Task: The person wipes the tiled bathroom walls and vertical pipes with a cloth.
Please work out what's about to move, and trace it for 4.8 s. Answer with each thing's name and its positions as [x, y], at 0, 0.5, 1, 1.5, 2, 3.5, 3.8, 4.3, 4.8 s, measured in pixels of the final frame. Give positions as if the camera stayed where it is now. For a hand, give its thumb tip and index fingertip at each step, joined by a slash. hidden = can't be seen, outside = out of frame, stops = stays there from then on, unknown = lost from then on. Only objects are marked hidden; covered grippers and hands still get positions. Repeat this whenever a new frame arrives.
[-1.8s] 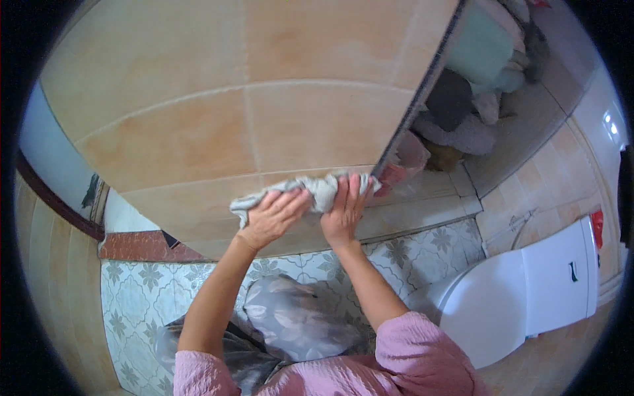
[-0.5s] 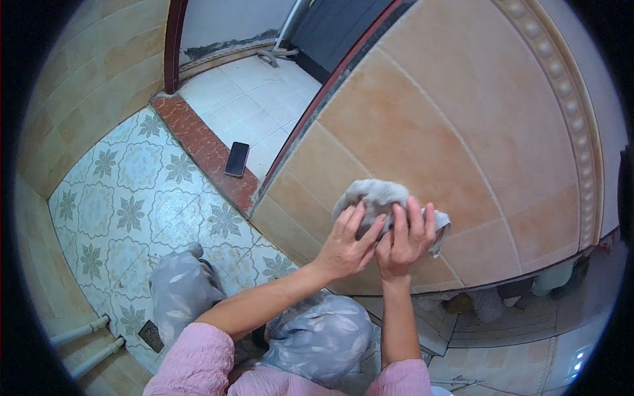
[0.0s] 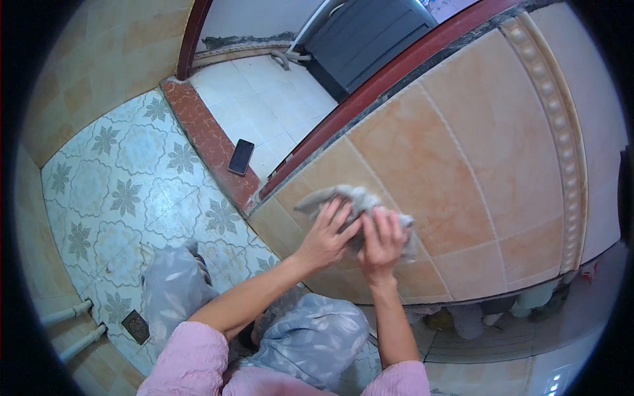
light gray cloth: [357, 206] [330, 209] [313, 199] [315, 207] [332, 240] [362, 276] [356, 270] [368, 276] [345, 286]
left hand: [347, 238]/[361, 219] [322, 229]/[329, 210] [315, 218]/[298, 195] [312, 226]/[303, 208] [320, 271]/[323, 248] [349, 304]/[366, 290] [350, 294]/[359, 287] [369, 284]/[385, 277] [340, 288]/[350, 284]
right hand: [367, 232]/[366, 218] [331, 228]/[327, 211] [305, 211]/[300, 194] [312, 222]/[305, 205] [325, 254]/[317, 241] [345, 311]/[345, 307] [344, 288]/[339, 277] [369, 295]/[374, 298] [348, 295]/[348, 287]

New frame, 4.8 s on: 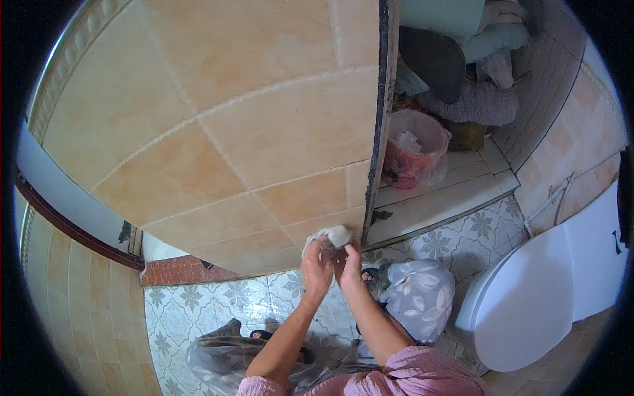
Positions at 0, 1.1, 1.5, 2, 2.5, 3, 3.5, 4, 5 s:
light gray cloth: [331, 240] [355, 243] [290, 258] [343, 246] [262, 262] [328, 251] [263, 264] [279, 258] [274, 269]
left hand: [324, 250]/[326, 238] [356, 259]/[355, 245] [298, 272]/[283, 264] [347, 254]/[342, 252] [261, 265]/[258, 258] [332, 263]/[331, 256] [266, 272]/[262, 264] [288, 263]/[281, 257] [278, 270]/[267, 274]
right hand: [347, 240]/[343, 232] [366, 238]/[367, 234] [294, 263]/[304, 252] [347, 250]/[357, 243] [268, 266]/[278, 257] [340, 248]/[328, 249] [274, 260]/[265, 262] [299, 255]/[288, 256] [292, 261]/[289, 262]

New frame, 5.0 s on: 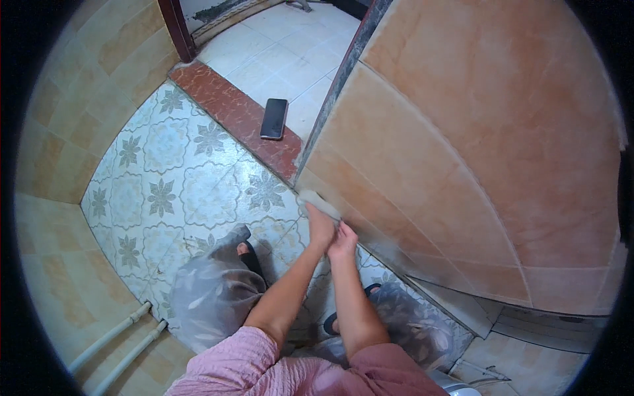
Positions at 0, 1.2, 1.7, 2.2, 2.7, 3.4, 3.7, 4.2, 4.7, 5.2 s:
light gray cloth: [321, 206] [364, 251] [385, 267] [345, 233] [320, 206] [415, 268] [398, 266] [520, 276] [523, 262] [502, 260]
left hand: [325, 213]/[308, 201] [365, 258]/[354, 242] [383, 276]/[382, 263] [339, 237]/[338, 226] [315, 211]/[309, 196] [417, 275]/[414, 265] [394, 275]/[395, 261] [484, 294]/[507, 284] [485, 282]/[516, 273] [466, 271]/[493, 273]
right hand: [344, 219]/[337, 214] [376, 262]/[373, 256] [399, 271]/[390, 261] [358, 234]/[350, 224] [336, 215]/[327, 207] [423, 277]/[416, 260] [409, 272]/[403, 262] [509, 288]/[525, 292] [511, 279]/[533, 283] [500, 271]/[521, 272]

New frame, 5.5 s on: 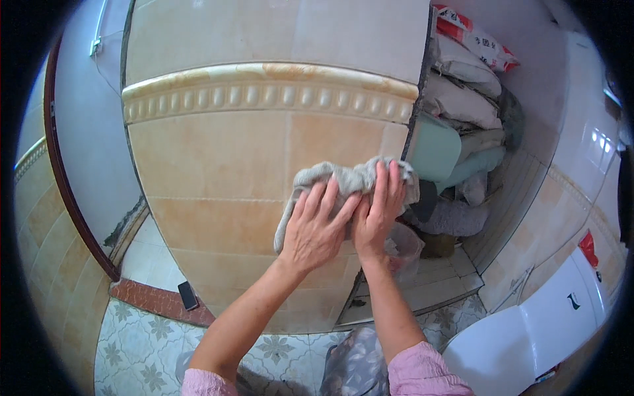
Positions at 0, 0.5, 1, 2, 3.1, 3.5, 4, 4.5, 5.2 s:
light gray cloth: [347, 182] [347, 194] [323, 201] [260, 130] [191, 136] [179, 137] [304, 95] [287, 211] [231, 223]
left hand: [341, 226]/[354, 202] [330, 226]/[349, 207] [305, 226]/[323, 214] [247, 175]/[252, 135] [179, 177]/[182, 146] [169, 177]/[162, 144] [299, 124]/[314, 79] [279, 236]/[294, 221] [224, 246]/[224, 231]
right hand: [357, 195]/[377, 173] [358, 203]/[377, 178] [339, 209]/[347, 179] [269, 143]/[266, 104] [208, 150]/[178, 145] [194, 151]/[164, 148] [336, 101]/[337, 72] [309, 228]/[299, 216] [245, 238]/[225, 234]

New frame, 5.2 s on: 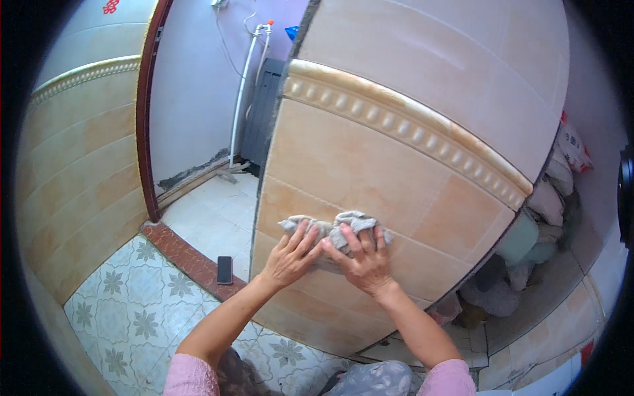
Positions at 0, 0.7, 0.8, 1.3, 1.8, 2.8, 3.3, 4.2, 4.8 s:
light gray cloth: [332, 233] [285, 225] [294, 233] [391, 297] [303, 256] [384, 315] [305, 308] [296, 294] [272, 295]
left hand: [311, 249]/[322, 236] [276, 242]/[268, 220] [284, 246]/[279, 223] [370, 312]/[387, 300] [298, 278]/[293, 257] [365, 329]/[388, 321] [287, 316]/[305, 307] [286, 289]/[278, 282] [264, 285]/[258, 282]
right hand: [340, 251]/[326, 240] [291, 248]/[275, 235] [302, 256]/[287, 244] [397, 309]/[404, 296] [309, 270]/[302, 255] [377, 320]/[408, 322] [304, 318]/[327, 321] [311, 305]/[311, 299] [283, 301]/[271, 297]

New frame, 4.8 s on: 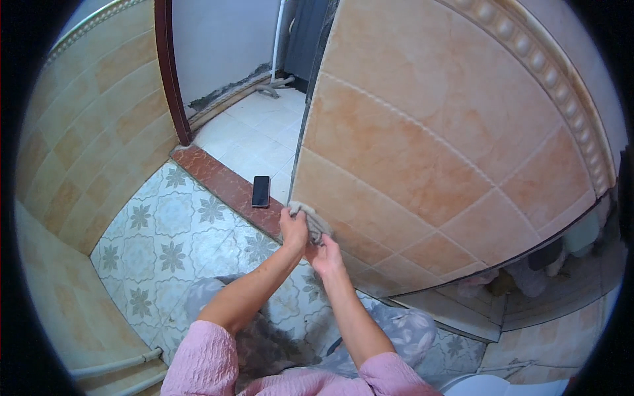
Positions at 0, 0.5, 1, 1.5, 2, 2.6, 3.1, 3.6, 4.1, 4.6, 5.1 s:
light gray cloth: [310, 223] [341, 235] [379, 280] [415, 266] [387, 288] [403, 289] [345, 273] [359, 271] [310, 252] [320, 251] [316, 265]
left hand: [301, 212]/[296, 207] [351, 243]/[325, 220] [382, 275]/[381, 273] [408, 264]/[403, 260] [382, 283]/[374, 285] [394, 282]/[387, 286] [334, 264]/[337, 268] [358, 271]/[351, 265] [313, 254]/[307, 246] [336, 264]/[336, 252] [314, 263]/[306, 255]
right hand: [321, 231]/[308, 225] [371, 257]/[359, 249] [400, 288]/[392, 283] [425, 279]/[431, 276] [397, 289]/[398, 287] [405, 292]/[413, 293] [351, 276]/[349, 274] [371, 279]/[370, 277] [322, 253]/[313, 247] [344, 271]/[334, 263] [327, 265]/[318, 261]

